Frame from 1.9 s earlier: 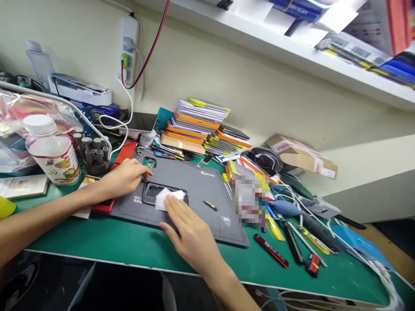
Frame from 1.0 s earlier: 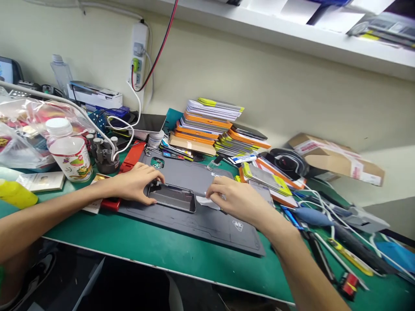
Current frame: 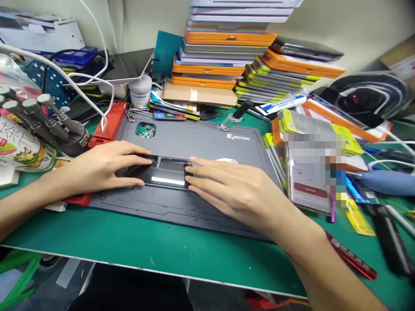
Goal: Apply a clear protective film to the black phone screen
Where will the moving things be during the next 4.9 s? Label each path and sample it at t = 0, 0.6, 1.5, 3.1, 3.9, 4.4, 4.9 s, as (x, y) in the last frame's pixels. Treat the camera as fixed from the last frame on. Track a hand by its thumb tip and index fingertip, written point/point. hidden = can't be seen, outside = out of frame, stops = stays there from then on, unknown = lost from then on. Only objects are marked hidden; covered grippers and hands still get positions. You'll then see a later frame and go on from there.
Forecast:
clear screen protector film: (159, 172) (162, 174) (163, 174) (172, 155) (161, 170) stops
left hand: (140, 184)/(153, 164) (139, 183)/(154, 169) (141, 187)/(155, 169) (146, 156)/(146, 152) (142, 181)/(151, 161) (138, 183)/(150, 149) (140, 182)/(151, 151)
right hand: (197, 185)/(189, 184) (200, 194)/(178, 187) (201, 195)/(185, 189) (215, 158)/(203, 156) (190, 183)/(188, 154) (189, 185)/(186, 152) (187, 184)/(185, 152)

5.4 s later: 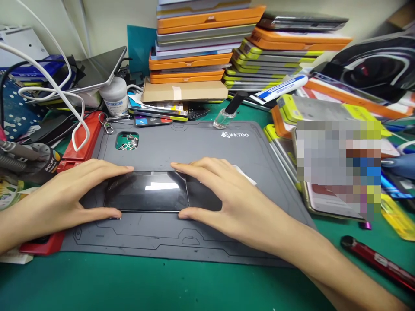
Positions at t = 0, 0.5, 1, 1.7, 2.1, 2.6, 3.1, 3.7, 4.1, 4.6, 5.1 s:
left hand: (118, 212)/(132, 169) (118, 212)/(133, 172) (117, 210)/(138, 187) (118, 208)/(140, 188) (117, 211)/(139, 190) (118, 209)/(139, 189) (118, 211)/(139, 189) (121, 211)/(127, 169) (123, 212)/(131, 165) stops
right hand: (179, 208)/(171, 168) (180, 208)/(172, 170) (181, 210)/(176, 180) (195, 210)/(184, 178) (190, 210)/(180, 175) (197, 203)/(187, 186) (212, 190)/(188, 190) (215, 191)/(187, 192) (211, 184)/(179, 180) (210, 188)/(180, 182) (214, 194)/(183, 191)

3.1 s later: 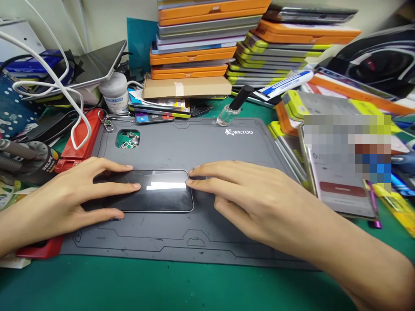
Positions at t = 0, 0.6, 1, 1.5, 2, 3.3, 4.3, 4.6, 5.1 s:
left hand: (119, 211)/(141, 188) (122, 212)/(128, 167) (124, 213)/(132, 163) (123, 212)/(132, 164) (122, 212)/(132, 164) (122, 214)/(134, 169) (118, 213)/(134, 171) stops
right hand: (218, 189)/(192, 189) (221, 190)/(191, 191) (216, 183)/(183, 179) (216, 187)/(184, 181) (221, 193)/(187, 190) (220, 212)/(191, 211) (221, 223)/(187, 217) (216, 218)/(181, 217) (209, 205)/(174, 202)

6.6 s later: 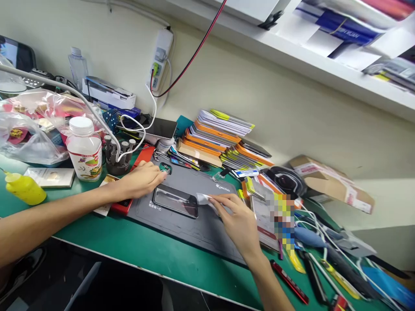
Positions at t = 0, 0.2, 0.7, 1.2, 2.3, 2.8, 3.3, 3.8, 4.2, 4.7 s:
white cleaning wipe: (204, 199) (196, 198) (199, 198) (206, 201) (185, 200) (180, 205) (186, 204) (183, 204) (182, 202) (163, 197)
left hand: (167, 175)/(159, 186) (165, 173)/(163, 186) (168, 208)/(169, 188) (168, 204)/(177, 186) (169, 205)/(175, 177) (153, 179)/(168, 182) (155, 179)/(169, 180) (156, 180)/(169, 179) (153, 178)/(166, 176) (152, 176)/(166, 173)
right hand: (214, 199)/(208, 198) (202, 203)/(197, 197) (202, 206)/(197, 202) (212, 200)/(211, 204) (189, 213)/(181, 202) (190, 213)/(179, 209) (196, 208)/(184, 198) (193, 208)/(181, 198) (190, 204)/(179, 196) (169, 204)/(159, 193)

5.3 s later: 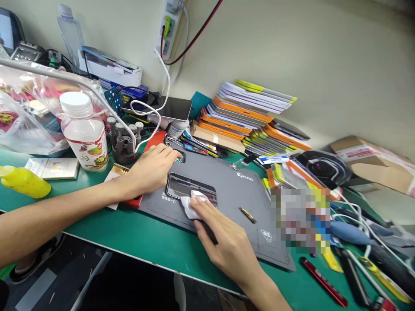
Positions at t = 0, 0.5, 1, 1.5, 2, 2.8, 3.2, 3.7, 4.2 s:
white cleaning wipe: (193, 204) (175, 196) (179, 187) (194, 180) (215, 190) (178, 184) (177, 185) (236, 188) (243, 184)
left hand: (161, 165)/(179, 160) (160, 166)/(177, 161) (159, 162)/(176, 156) (163, 161)/(176, 155) (169, 159)/(178, 154) (166, 166)/(175, 165) (166, 164)/(177, 161) (181, 172)/(179, 169) (182, 197)/(190, 179)
right hand: (200, 223)/(193, 200) (187, 211)/(176, 192) (171, 209)/(174, 183) (173, 206)/(182, 178) (193, 225)/(202, 192) (164, 217)/(166, 183) (169, 219)/(165, 185) (244, 182)/(236, 180) (226, 198)/(216, 189)

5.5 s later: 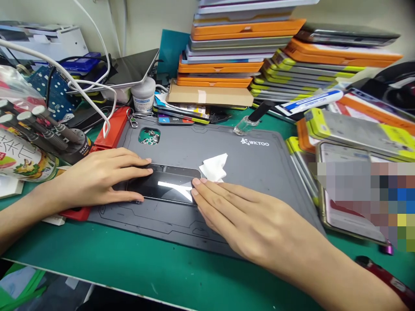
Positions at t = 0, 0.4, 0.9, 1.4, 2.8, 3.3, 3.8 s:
right hand: (211, 209)/(191, 202) (216, 204)/(194, 200) (214, 204)/(195, 198) (201, 206)/(193, 189) (190, 201)/(194, 169) (190, 201)/(195, 171) (207, 190)/(197, 169)

